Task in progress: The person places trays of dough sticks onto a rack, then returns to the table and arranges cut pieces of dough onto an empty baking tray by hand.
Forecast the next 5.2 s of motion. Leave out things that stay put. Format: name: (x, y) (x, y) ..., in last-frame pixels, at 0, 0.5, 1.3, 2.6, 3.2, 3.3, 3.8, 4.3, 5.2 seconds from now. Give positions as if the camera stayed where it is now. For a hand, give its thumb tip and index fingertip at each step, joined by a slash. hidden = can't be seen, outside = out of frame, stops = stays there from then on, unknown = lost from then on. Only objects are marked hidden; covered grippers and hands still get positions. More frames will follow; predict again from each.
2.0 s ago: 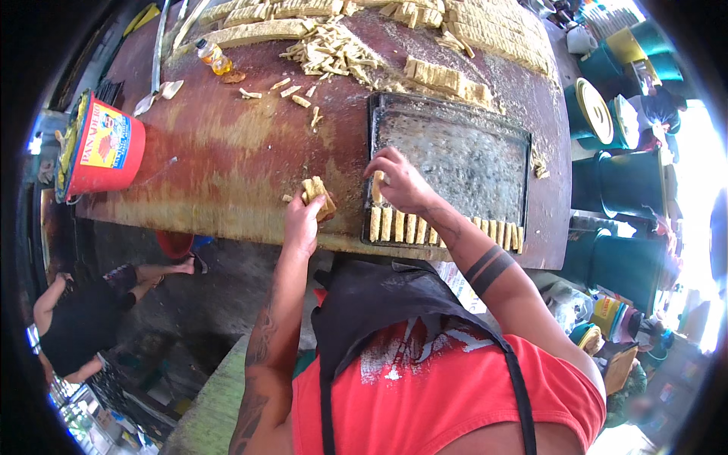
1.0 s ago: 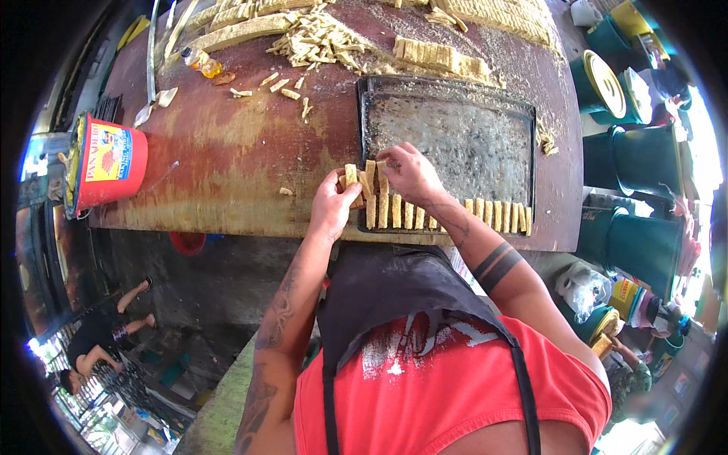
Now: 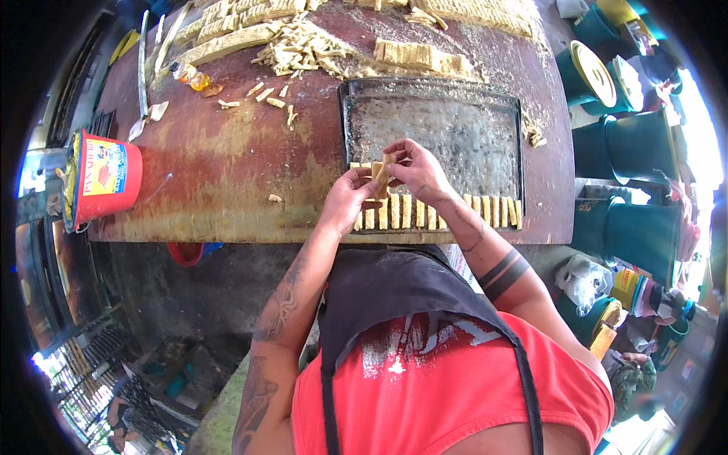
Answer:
bunch of cut dough sticks: (377, 181) (365, 184) (392, 171) hidden hidden hidden hidden hidden hidden
pair of cut dough sticks: hidden hidden hidden (447, 56) (434, 176) (431, 176) (446, 179) stops
bunch of cut dough sticks: hidden hidden hidden hidden (455, 63) (455, 63) (455, 63) (460, 65) (482, 57)
left hand: (376, 178)/(376, 173) (362, 178)/(365, 171) (403, 181)/(401, 176) (422, 206)/(424, 190) (415, 208)/(422, 192) (413, 207)/(422, 191) (429, 212)/(441, 188) (407, 221)/(408, 196) (404, 229)/(395, 201)
right hand: (385, 167)/(383, 155) (402, 161)/(397, 153) (413, 166)/(412, 156) (452, 54)/(458, 48) (442, 173)/(439, 162) (441, 173)/(439, 162) (459, 139)/(458, 128) (454, 65)/(458, 63) (479, 49)/(474, 45)

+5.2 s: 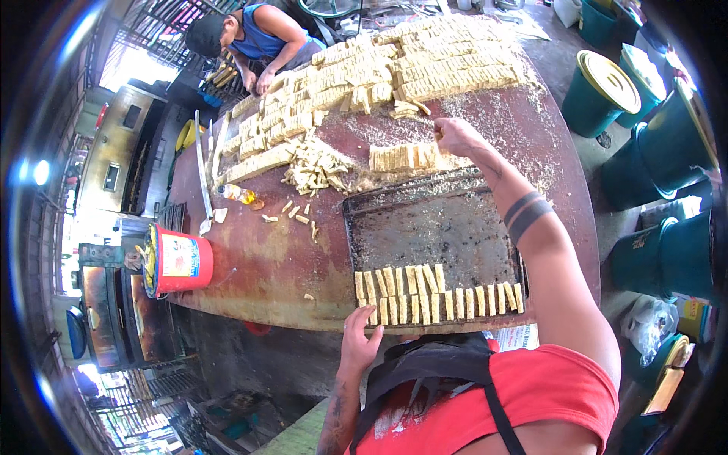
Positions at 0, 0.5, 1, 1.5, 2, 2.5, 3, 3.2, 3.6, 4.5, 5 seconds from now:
bunch of cut dough sticks: (444, 148) (430, 223) (427, 259) (411, 276) (426, 274) (437, 270) (443, 266) (451, 267) (457, 265) hidden hidden
left hand: (381, 328)/(373, 308) (435, 235)/(423, 210) (433, 256)/(433, 245) (413, 267)/(414, 260) (431, 272)/(434, 265) (437, 268)/(440, 260) (446, 262)/(450, 254) (451, 261)/(454, 254) (458, 261)/(460, 254) (454, 260)/(456, 241) (451, 280)/(453, 253)
right hand: (440, 140)/(437, 135) (428, 223)/(423, 209) (437, 249)/(437, 234) (439, 263)/(440, 251) (451, 261)/(451, 251) (463, 259)/(462, 251) (469, 256)/(470, 242) (467, 256)/(469, 242) (480, 254)/(482, 241) (495, 239)/(493, 228) (501, 253)/(500, 239)

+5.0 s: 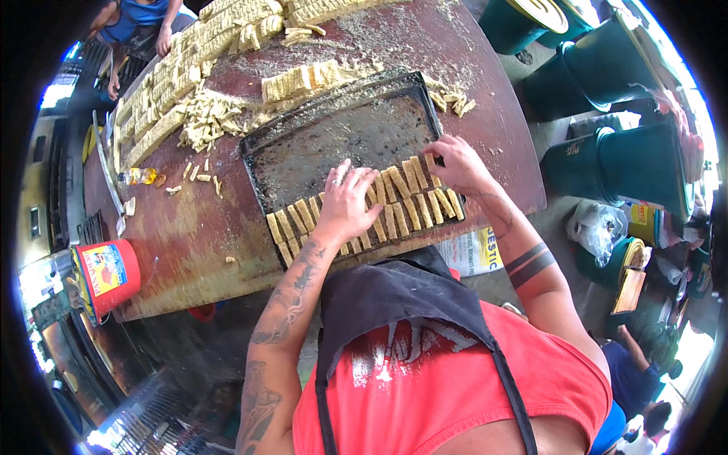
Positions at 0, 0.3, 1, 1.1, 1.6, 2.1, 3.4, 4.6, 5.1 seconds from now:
bunch of cut dough sticks: (328, 74) (328, 74) (319, 80) (321, 79) (356, 102) (397, 158) (262, 235) hidden hidden
cut dough stick: hidden hidden hidden hidden (337, 121) (348, 137) (348, 137) hidden hidden
left hand: (376, 205)/(371, 174) (372, 208)/(363, 176) (303, 269)/(279, 248) (306, 262)/(283, 238) (356, 127)/(332, 110) (399, 157)/(398, 148) (259, 230)/(262, 225) (277, 232)/(277, 210) (267, 236)/(267, 216)
right hand: (430, 165)/(425, 149) (367, 110)/(367, 96) (319, 80)/(324, 80) (323, 80)/(327, 76) (356, 103)/(347, 93) (432, 145)/(432, 133) (253, 205)/(252, 197) (285, 188)/(284, 176) (301, 109)/(305, 99)

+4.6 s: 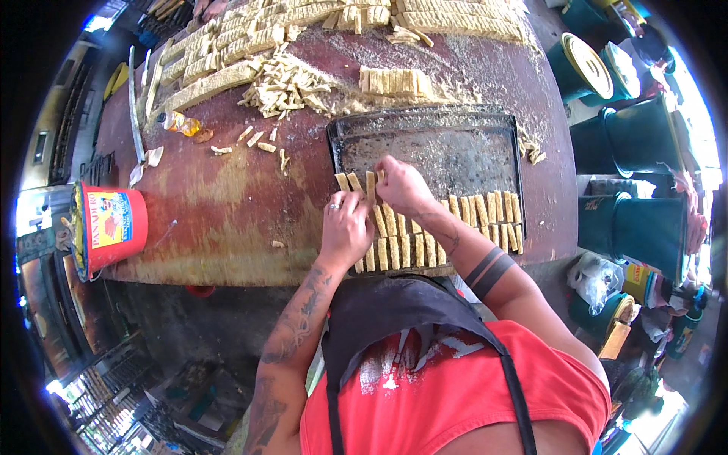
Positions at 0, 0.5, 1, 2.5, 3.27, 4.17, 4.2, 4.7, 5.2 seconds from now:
cut dough stick: hidden (410, 88) (387, 138) (377, 185) stops
pair of cut dough sticks: hidden hidden hidden (402, 135) (394, 184) stops
small stack of cut dough sticks: hidden hidden hidden hidden (417, 84) (404, 131) (407, 148) (425, 182) (426, 184)
left hand: (364, 223)/(371, 200) (353, 225)/(358, 203) (356, 206)/(348, 183) (371, 221)/(365, 199) (385, 225)/(391, 199) (376, 226)/(375, 200) (382, 227)/(381, 202) (414, 227)/(416, 200) (426, 223)/(429, 196)
right hand: (381, 179)/(381, 167) (405, 106)/(408, 97) (385, 137)/(389, 128) (402, 127)/(404, 120) (405, 101)/(413, 103) (413, 117)/(415, 107) (412, 135)/(412, 125) (430, 178)/(430, 163) (433, 152)/(437, 144)

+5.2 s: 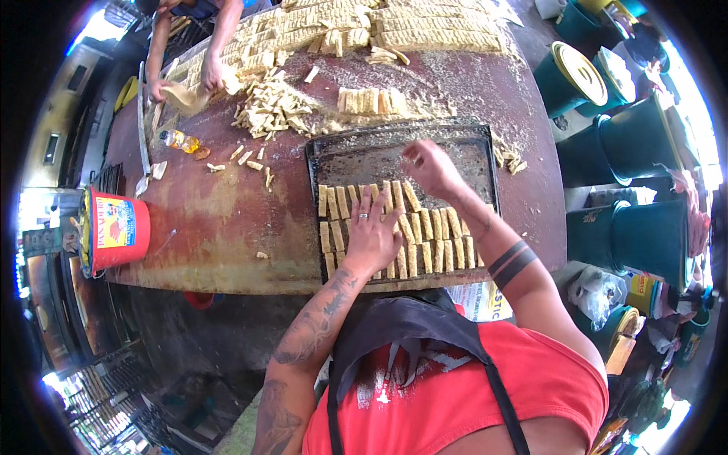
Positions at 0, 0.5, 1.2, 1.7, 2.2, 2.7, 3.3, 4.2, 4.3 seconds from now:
bunch of cut dough sticks: (395, 102) (379, 101) (420, 168) (400, 197) (407, 209) (442, 196) hidden hidden hidden
bunch of cut dough sticks: hidden hidden hidden (409, 102) (409, 102) (409, 102) (409, 102) (389, 104) (387, 105)
left hand: (396, 234)/(398, 208) (335, 251)/(327, 222) (403, 204)/(396, 182) (393, 194)/(393, 190) (402, 207)/(402, 199) (441, 197)/(439, 190) (454, 198)/(448, 187) (296, 253)/(298, 245) (290, 257)/(292, 249)
right hand: (401, 164)/(407, 157) (371, 104)/(376, 92) (421, 162)/(419, 151) (426, 181)/(426, 169) (442, 186)/(444, 173) (450, 184)/(448, 169) (474, 173)/(473, 167) (390, 105)/(394, 94) (390, 109)/(395, 98)

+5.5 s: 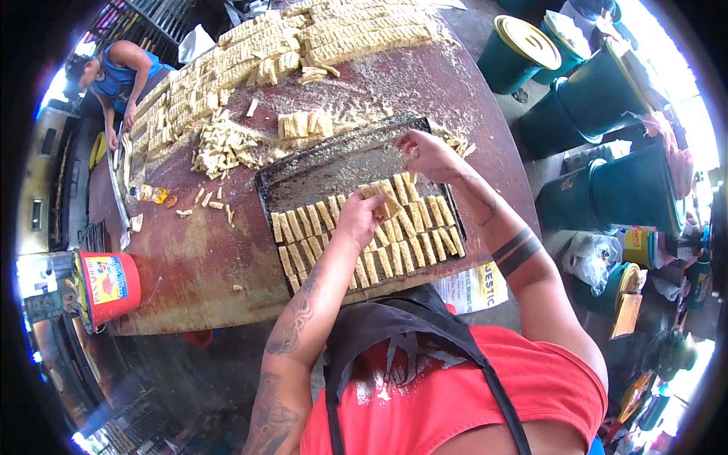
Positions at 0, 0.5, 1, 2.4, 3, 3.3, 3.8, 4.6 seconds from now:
bunch of cut dough sticks: (381, 199) (399, 193) (403, 193) hidden hidden hidden hidden hidden
small stack of cut dough sticks: hidden hidden hidden (300, 129) (285, 142) (267, 213) (276, 219) (273, 214)
left hand: (383, 192)/(382, 186) (402, 199)/(400, 187) (410, 195)/(408, 186) (260, 214)/(253, 205) (280, 237)/(274, 222) (277, 254)/(269, 242) (292, 258)/(279, 239) (275, 274)/(263, 254)
right hand: (405, 163)/(396, 146) (414, 191)/(409, 169) (419, 181)/(418, 169) (294, 130)/(300, 117) (287, 142)/(290, 131) (266, 200)/(266, 188) (281, 209)/(280, 200) (288, 142)/(294, 128)

